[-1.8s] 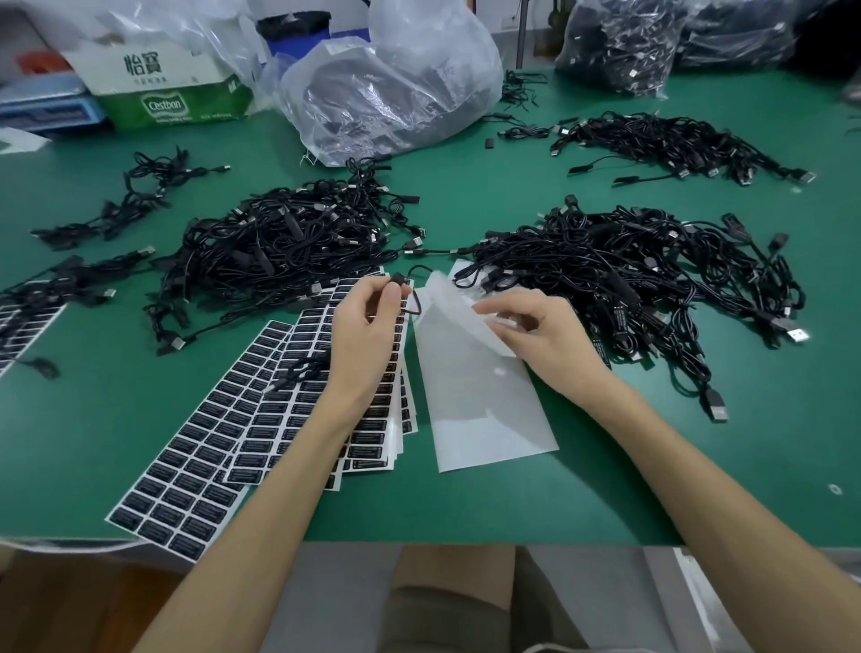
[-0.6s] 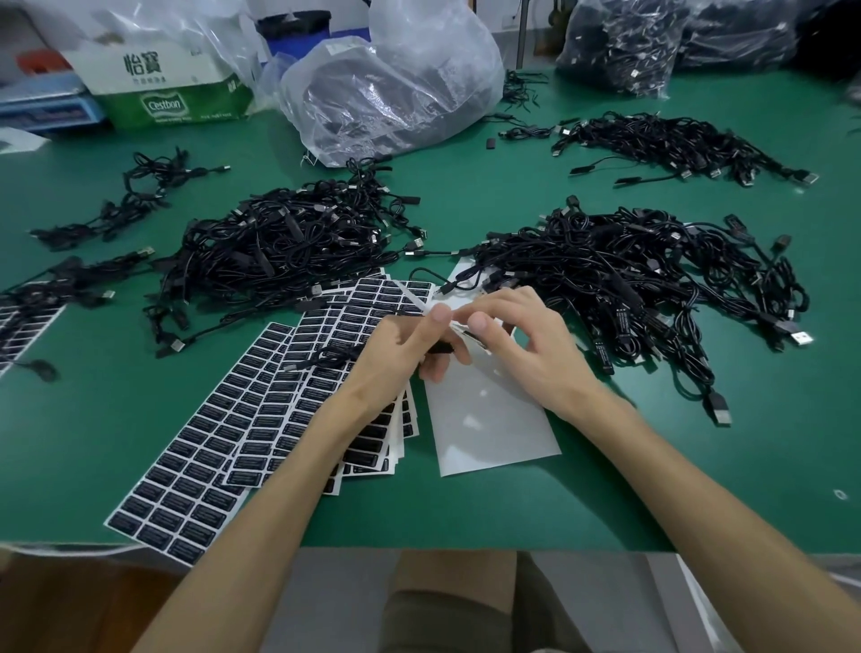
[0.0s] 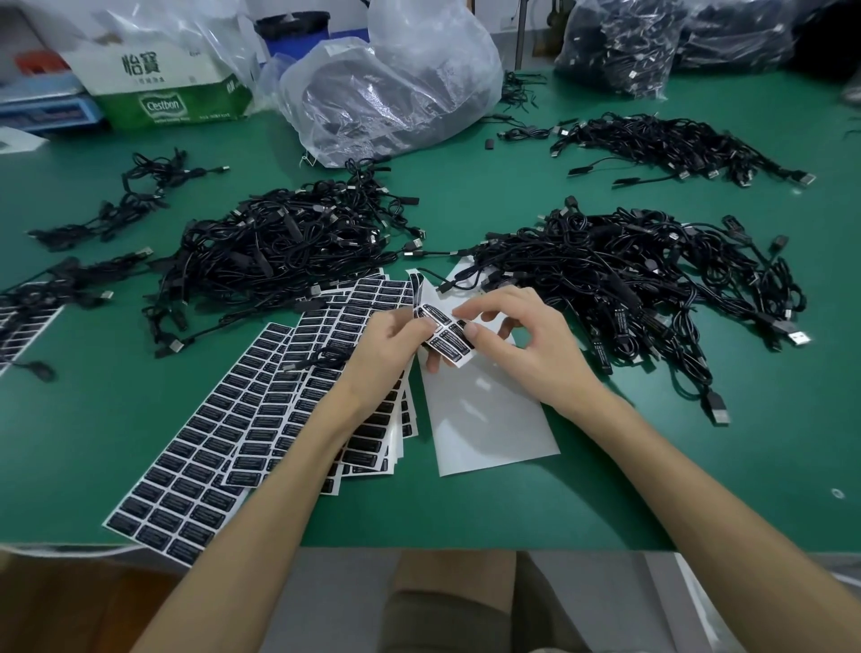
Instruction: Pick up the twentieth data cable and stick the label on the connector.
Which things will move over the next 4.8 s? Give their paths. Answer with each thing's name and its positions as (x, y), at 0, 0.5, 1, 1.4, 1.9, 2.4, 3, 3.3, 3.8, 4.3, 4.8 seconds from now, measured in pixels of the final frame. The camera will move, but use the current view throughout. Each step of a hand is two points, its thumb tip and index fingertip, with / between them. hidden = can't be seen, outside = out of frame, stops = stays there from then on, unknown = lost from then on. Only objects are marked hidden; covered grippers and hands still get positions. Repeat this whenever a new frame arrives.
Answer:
black USB data cable: (335, 357) (335, 356) (328, 360) (329, 360) (333, 358) (331, 359) (324, 359) (322, 362) (333, 374) stops
small strip of black labels: (444, 334) (445, 337) (445, 337) (451, 354) (458, 359) (459, 361) (491, 361) (478, 414) stops
black label sticker: hidden hidden hidden hidden hidden (439, 311) (483, 298) (465, 320) (474, 306) (494, 307) (476, 308)
left hand: (433, 317)/(444, 356) (433, 313)/(452, 350) (425, 292)/(419, 321) (424, 305)/(422, 318) (437, 302)/(436, 327) (439, 312)/(431, 342) (406, 277)/(439, 311) (399, 291)/(415, 297) (448, 324)/(449, 319) stops
right hand: (470, 330)/(461, 318) (465, 331)/(463, 317) (467, 330)/(460, 326) (466, 331)/(456, 311) (469, 328)/(450, 293) (468, 324)/(457, 309) (503, 298)/(501, 304) (481, 315)/(482, 320) (491, 306)/(487, 309) (503, 306)/(510, 301) (490, 311)/(481, 308)

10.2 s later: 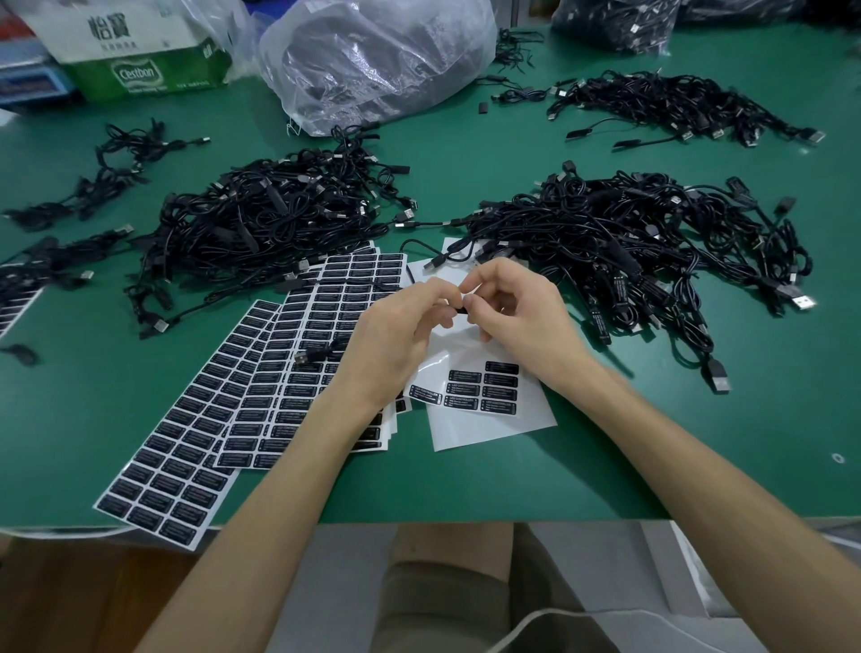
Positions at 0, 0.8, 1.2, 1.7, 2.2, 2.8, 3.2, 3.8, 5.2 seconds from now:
black label sticker: (468, 294) (464, 305) (464, 307) (458, 311) (451, 307) (450, 303) (453, 304) (459, 306) (459, 307)
left hand: (430, 312)/(454, 303) (433, 322)/(454, 312) (453, 317)/(456, 312) (448, 314)/(456, 307) (437, 305)/(443, 304) (432, 299)/(439, 300) (437, 297)/(441, 301) (452, 306)/(450, 323) (451, 302)/(456, 318)
right hand: (472, 298)/(466, 292) (469, 303)/(458, 303) (466, 305)/(455, 307) (466, 306)/(453, 302) (466, 302)/(451, 297) (475, 292)/(466, 288) (472, 295)/(461, 293) (472, 300)/(461, 296) (468, 299)/(461, 305)

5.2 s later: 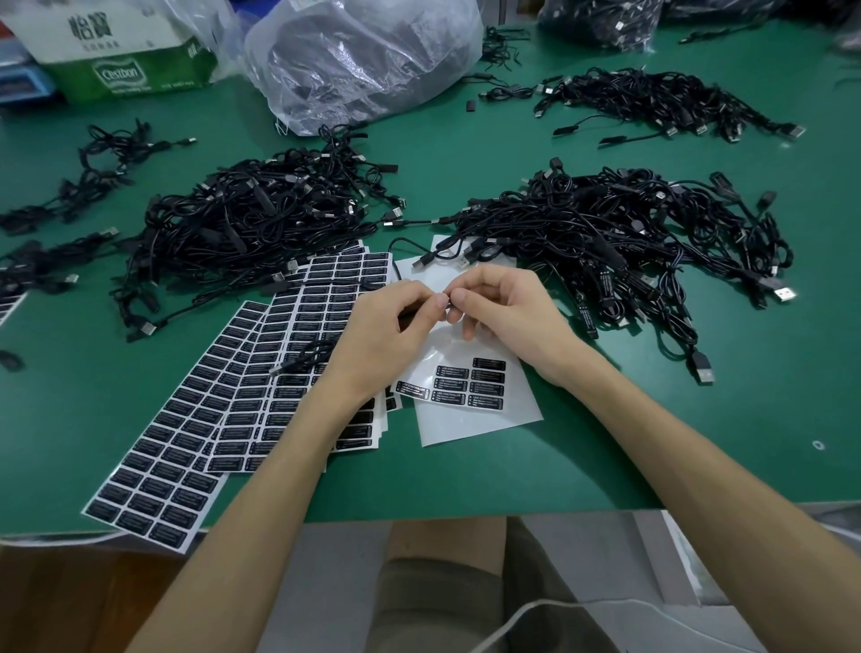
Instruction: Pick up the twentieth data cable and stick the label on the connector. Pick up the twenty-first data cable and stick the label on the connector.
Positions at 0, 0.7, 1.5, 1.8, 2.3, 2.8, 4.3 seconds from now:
black USB data cable: (319, 353) (463, 263) (470, 270) (491, 233) hidden hidden hidden
stack of black label sheets: (295, 377) (295, 377) (295, 377) (295, 377) (295, 377) (286, 357) (321, 369)
left hand: (440, 299)/(445, 315) (437, 304)/(432, 283) (442, 296)/(446, 275) (419, 290)/(426, 267) (432, 308)/(438, 308) (439, 285)/(468, 281) (319, 179)/(321, 180)
right hand: (457, 296)/(450, 302) (525, 244)/(515, 240) (472, 273)/(470, 258) (522, 240)/(530, 208) (516, 253)/(539, 196) (473, 295)/(454, 276) (481, 286)/(462, 279)

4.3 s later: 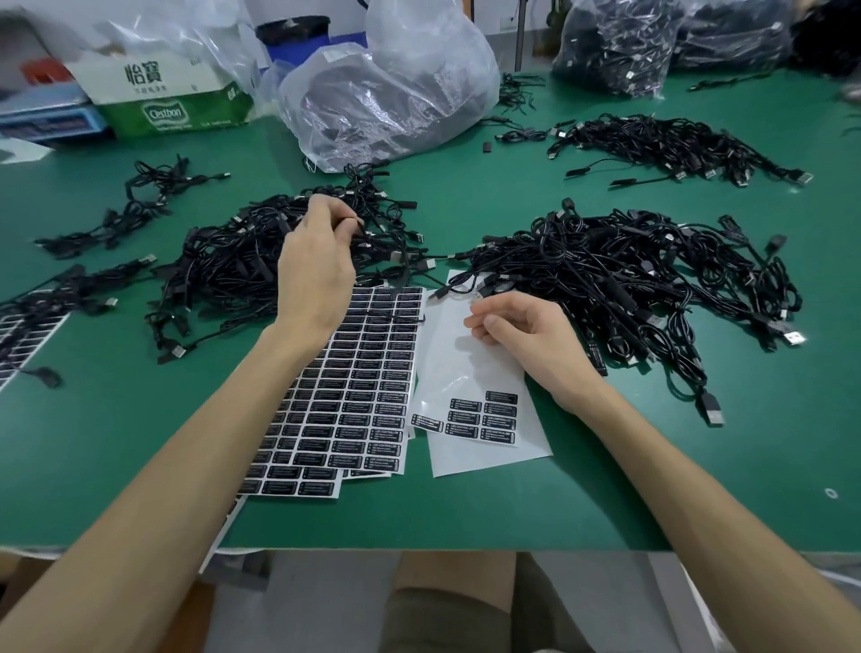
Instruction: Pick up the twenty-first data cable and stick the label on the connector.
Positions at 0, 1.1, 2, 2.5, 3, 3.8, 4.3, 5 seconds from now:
black USB data cable: hidden (434, 321) (382, 308) (363, 353) (357, 380) (353, 374) (353, 372) (341, 376)
black USB data cable: hidden (447, 331) (501, 273) hidden hidden hidden hidden hidden
small strip of black labels: (474, 417) (474, 417) (474, 417) (474, 417) (488, 414) (477, 379) (477, 378) (473, 368)
stack of black label sheets: (336, 393) (336, 393) (336, 393) (336, 393) (316, 392) (312, 403) stops
left hand: (346, 219)/(347, 220) (451, 302)/(447, 287) (382, 285)/(398, 296) (345, 230)/(362, 243) (508, 433)/(501, 364) (501, 383)/(479, 359) (500, 379)/(470, 357) (491, 354)/(460, 338)
right hand: (495, 322)/(476, 314) (469, 332)/(460, 314) (524, 290)/(516, 278) (486, 311)/(471, 322) (507, 299)/(487, 306) (479, 323)/(474, 320) (479, 327)/(474, 326) (487, 310)/(475, 324)

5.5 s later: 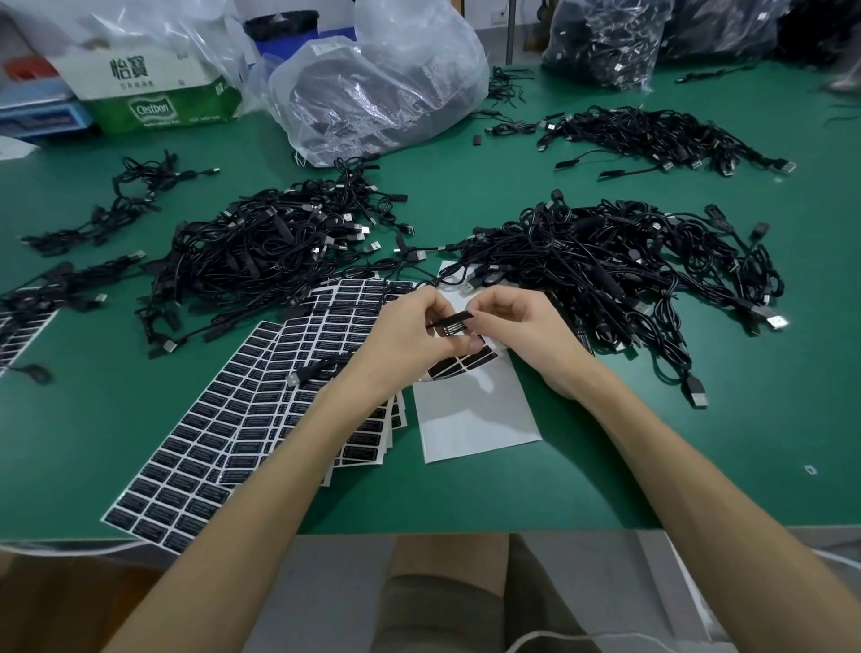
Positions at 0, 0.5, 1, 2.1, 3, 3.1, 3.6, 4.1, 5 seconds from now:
black USB data cable: (331, 365) (313, 373) (317, 372) (342, 368) stops
small strip of black labels: (460, 358) (455, 407) stops
black label sticker: (455, 327) (472, 297) (476, 291) (461, 311) stops
left hand: (482, 345)/(452, 327) (426, 303)/(439, 314) (438, 314)/(444, 315) (451, 321)/(450, 301) (457, 322)/(451, 306) (457, 323)/(452, 306) stops
right hand: (467, 323)/(468, 323) (486, 295)/(484, 299) (489, 291)/(488, 295) (476, 306)/(478, 307) (477, 311)/(478, 310) stops

